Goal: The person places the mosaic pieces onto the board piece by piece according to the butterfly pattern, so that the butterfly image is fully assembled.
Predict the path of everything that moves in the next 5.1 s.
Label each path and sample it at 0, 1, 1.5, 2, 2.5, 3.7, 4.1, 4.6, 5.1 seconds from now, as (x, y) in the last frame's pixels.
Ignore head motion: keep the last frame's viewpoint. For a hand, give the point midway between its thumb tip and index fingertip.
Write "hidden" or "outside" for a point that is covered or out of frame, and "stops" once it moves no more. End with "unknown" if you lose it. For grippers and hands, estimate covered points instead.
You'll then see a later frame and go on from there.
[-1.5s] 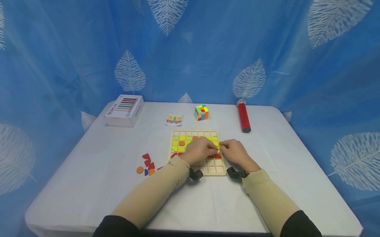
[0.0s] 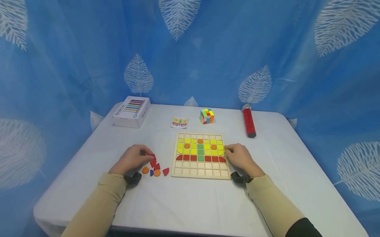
red quarter-circle piece: (153, 157) (180, 163) stops
orange round piece: (145, 170) (145, 170) (145, 170) (145, 170) (145, 170) (152, 160) (180, 157) (187, 163) (188, 164)
left hand: (154, 158) (180, 165) (180, 165) (159, 152) (154, 162) (153, 160) (180, 158) (190, 164) (190, 165)

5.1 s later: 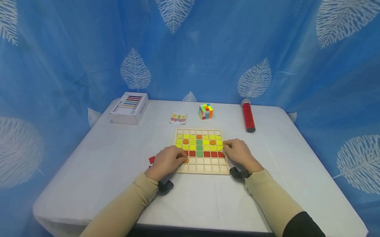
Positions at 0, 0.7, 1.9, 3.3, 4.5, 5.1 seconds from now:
red quarter-circle piece: (152, 159) hidden (152, 160) (193, 160) stops
left hand: (188, 161) (170, 150) (154, 160) (196, 158) (195, 161) (194, 161)

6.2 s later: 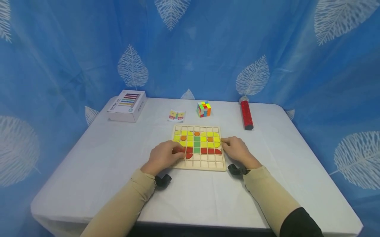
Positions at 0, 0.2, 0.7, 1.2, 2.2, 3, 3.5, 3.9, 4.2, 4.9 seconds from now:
blue semicircle piece: (148, 167) (148, 167) (148, 167) (149, 167) (194, 155) (198, 159) (198, 157) stops
left hand: (184, 155) (171, 152) (156, 164) (149, 167) (194, 157) (200, 160) (199, 158) (198, 157) (177, 147) (157, 164)

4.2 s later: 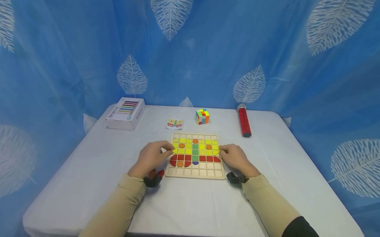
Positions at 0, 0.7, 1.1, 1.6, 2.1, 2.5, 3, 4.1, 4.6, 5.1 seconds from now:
red quarter-circle piece: (153, 169) (154, 168) (157, 163) (178, 163) (204, 160) (203, 166) stops
left hand: (175, 154) (155, 171) (158, 165) (180, 163) (204, 164) (204, 170) (204, 169) (156, 163) (155, 177) (156, 176)

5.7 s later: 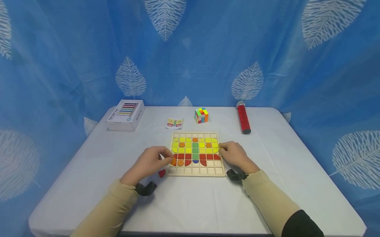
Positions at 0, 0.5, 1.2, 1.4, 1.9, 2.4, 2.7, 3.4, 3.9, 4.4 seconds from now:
orange round piece: (173, 161) (205, 162) (211, 163) stops
red quarter-circle piece: (161, 173) (161, 173) (161, 173) (161, 173) (161, 173) (161, 173) (161, 173) (163, 171) (162, 164) (207, 164)
left hand: (174, 161) (206, 161) (212, 163) (213, 163) (213, 162) (174, 162) (161, 172) (163, 173) (163, 167) (205, 167)

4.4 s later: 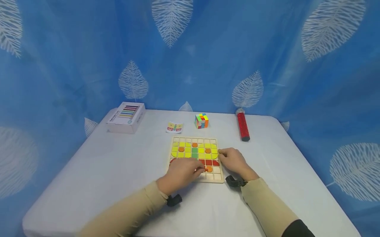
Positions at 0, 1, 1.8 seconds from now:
red quarter-circle piece: (205, 169) (217, 169) (217, 167)
left hand: (204, 171) (218, 173) (216, 169)

